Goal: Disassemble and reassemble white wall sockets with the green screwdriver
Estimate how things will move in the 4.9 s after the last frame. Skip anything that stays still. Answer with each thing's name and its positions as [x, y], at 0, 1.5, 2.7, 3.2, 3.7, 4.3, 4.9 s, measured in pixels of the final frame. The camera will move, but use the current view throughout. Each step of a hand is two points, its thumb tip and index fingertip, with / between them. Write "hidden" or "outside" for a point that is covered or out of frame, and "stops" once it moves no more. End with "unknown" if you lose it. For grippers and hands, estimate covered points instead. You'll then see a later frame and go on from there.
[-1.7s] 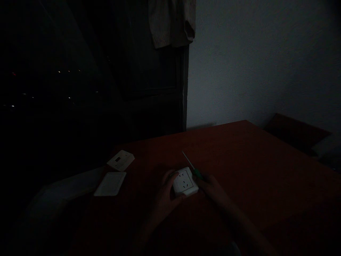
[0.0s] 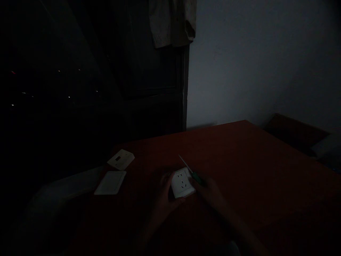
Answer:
green-handled screwdriver: [194, 176] [196, 175] [221, 155] [190, 174] [191, 173] [197, 173] [197, 174]
white five-hole wall socket: [183, 183] [184, 181] [215, 153] stops
white square mounting box: [121, 159] [121, 159] [121, 159] [121, 159] [144, 168] [182, 182] [183, 181]
left hand: [181, 199]/[176, 172] [183, 196]/[174, 170] [204, 171]/[201, 155] [132, 160]/[123, 152] unknown
right hand: [192, 179]/[189, 176] [195, 178]/[193, 179] [217, 158]/[217, 157] [189, 178]/[187, 178] [190, 178]/[187, 177] [195, 178]/[193, 173] [196, 179]/[194, 173]

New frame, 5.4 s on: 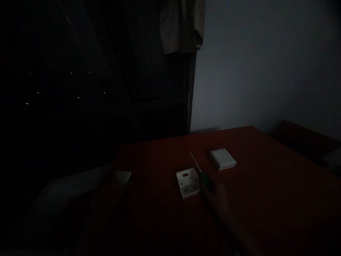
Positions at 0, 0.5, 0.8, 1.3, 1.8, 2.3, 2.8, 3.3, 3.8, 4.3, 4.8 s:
green-handled screwdriver: [203, 176] [209, 177] [210, 213] [205, 229] [204, 228] [204, 226] [200, 222] [199, 216] [220, 197] [218, 196] [217, 193]
wall switch panel with dark base: [143, 187] [162, 192] [171, 194] [172, 193] [172, 193] [172, 193] [171, 193] [168, 194] stops
white square trim frame: hidden hidden hidden hidden hidden hidden [173, 188] [170, 185] [181, 169] [175, 164] [172, 164]
right hand: [202, 182]/[201, 176] [207, 183]/[206, 177] [213, 222]/[208, 204] [211, 243]/[202, 219] [210, 243]/[202, 220] [213, 245]/[200, 217] [204, 230]/[195, 212] [202, 213]/[194, 211] [223, 199]/[218, 198] [221, 199]/[215, 195] [219, 196]/[215, 193]

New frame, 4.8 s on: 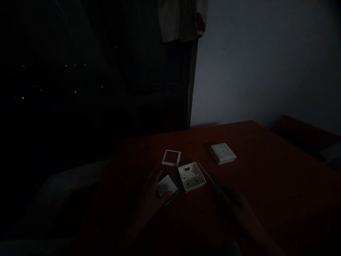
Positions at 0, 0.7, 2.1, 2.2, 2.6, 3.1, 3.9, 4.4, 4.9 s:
green-handled screwdriver: [216, 186] [210, 188] [200, 185] [202, 187] [205, 199] [208, 204] [200, 204] [195, 196] [199, 204]
wall switch panel with dark base: [167, 188] [168, 187] [167, 201] [169, 201] [168, 201] stops
white switch rocker cover: hidden hidden hidden hidden hidden [167, 186] [167, 173] stops
left hand: [165, 190]/[163, 170] [168, 197]/[171, 174] [170, 209]/[170, 186] [170, 210]/[169, 186] [170, 209]/[170, 186] [167, 194]/[166, 177] [168, 178]/[168, 166] [162, 209]/[165, 187] [164, 210]/[167, 187]
right hand: [218, 189]/[213, 186] [212, 193]/[208, 187] [205, 186]/[200, 188] [207, 188]/[202, 192] [211, 201]/[197, 197] [217, 209]/[204, 208] [209, 209]/[195, 205] [201, 200]/[194, 201] [199, 203]/[196, 211]

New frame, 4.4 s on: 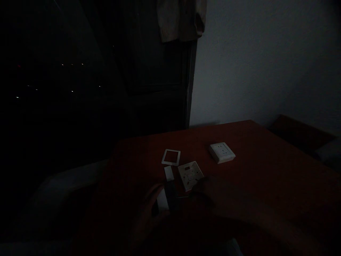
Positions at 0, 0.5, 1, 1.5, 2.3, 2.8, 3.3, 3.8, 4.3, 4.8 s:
green-handled screwdriver: [195, 195] [200, 202] [201, 202] [207, 203] [208, 168] [203, 174] [207, 174] [205, 175] stops
white square mounting box: [191, 175] [191, 175] [191, 175] [191, 175] [191, 175] [191, 179] [195, 184] stops
wall switch panel with dark base: [166, 199] [167, 198] [167, 200] [167, 200] [168, 200] [172, 191] [191, 180] stops
white switch rocker cover: [163, 201] [163, 201] [159, 188] [166, 163] [168, 158] stops
left hand: [163, 208]/[165, 186] [164, 209]/[167, 186] [160, 194]/[161, 176] [166, 169]/[172, 157] [165, 213]/[169, 185] [171, 202]/[170, 177] [191, 192]/[191, 169] [190, 192]/[191, 170] stops
right hand: [201, 199]/[194, 200] [199, 201]/[197, 210] [204, 202]/[203, 211] [211, 203]/[210, 213] [205, 172]/[203, 174] [202, 181]/[198, 179] [204, 179]/[205, 185] [202, 180]/[201, 184] stops

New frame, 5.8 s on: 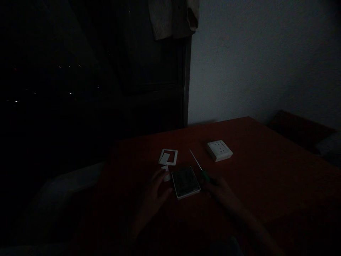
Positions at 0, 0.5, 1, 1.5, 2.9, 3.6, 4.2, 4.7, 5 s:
green-handled screwdriver: [205, 175] [206, 174] [205, 174] [206, 175] [206, 174] [206, 175] [207, 174] [211, 155] [211, 158]
left hand: [168, 187]/[169, 173] [131, 190]/[137, 183] [141, 186]/[147, 185] [144, 186]/[151, 182] [190, 175]/[195, 175] [192, 177]/[195, 177] [187, 179]/[189, 172] [183, 193]/[182, 173] [184, 193]/[183, 174]
right hand: [201, 181]/[201, 185] [202, 179]/[201, 184] [201, 180]/[200, 183] [201, 180]/[201, 185] [202, 180]/[200, 182] [202, 180]/[200, 182] [203, 178]/[201, 181] [223, 166]/[214, 150] [218, 149]/[217, 139]

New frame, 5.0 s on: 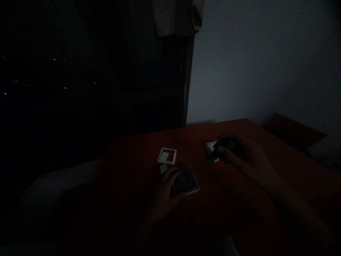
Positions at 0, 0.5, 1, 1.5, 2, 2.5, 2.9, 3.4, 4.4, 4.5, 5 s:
green-handled screwdriver: [212, 158] [209, 158] [205, 161] [200, 160] [199, 159] [199, 159] [200, 158] stops
right hand: [220, 149]/[218, 139] [214, 151]/[212, 142] [204, 156]/[203, 142] [199, 155]/[198, 145] [200, 155]/[193, 140] [202, 158]/[191, 142] [202, 157]/[192, 140] [198, 155]/[194, 141] [200, 155]/[191, 136] [200, 157]/[190, 137] [198, 155]/[193, 139]

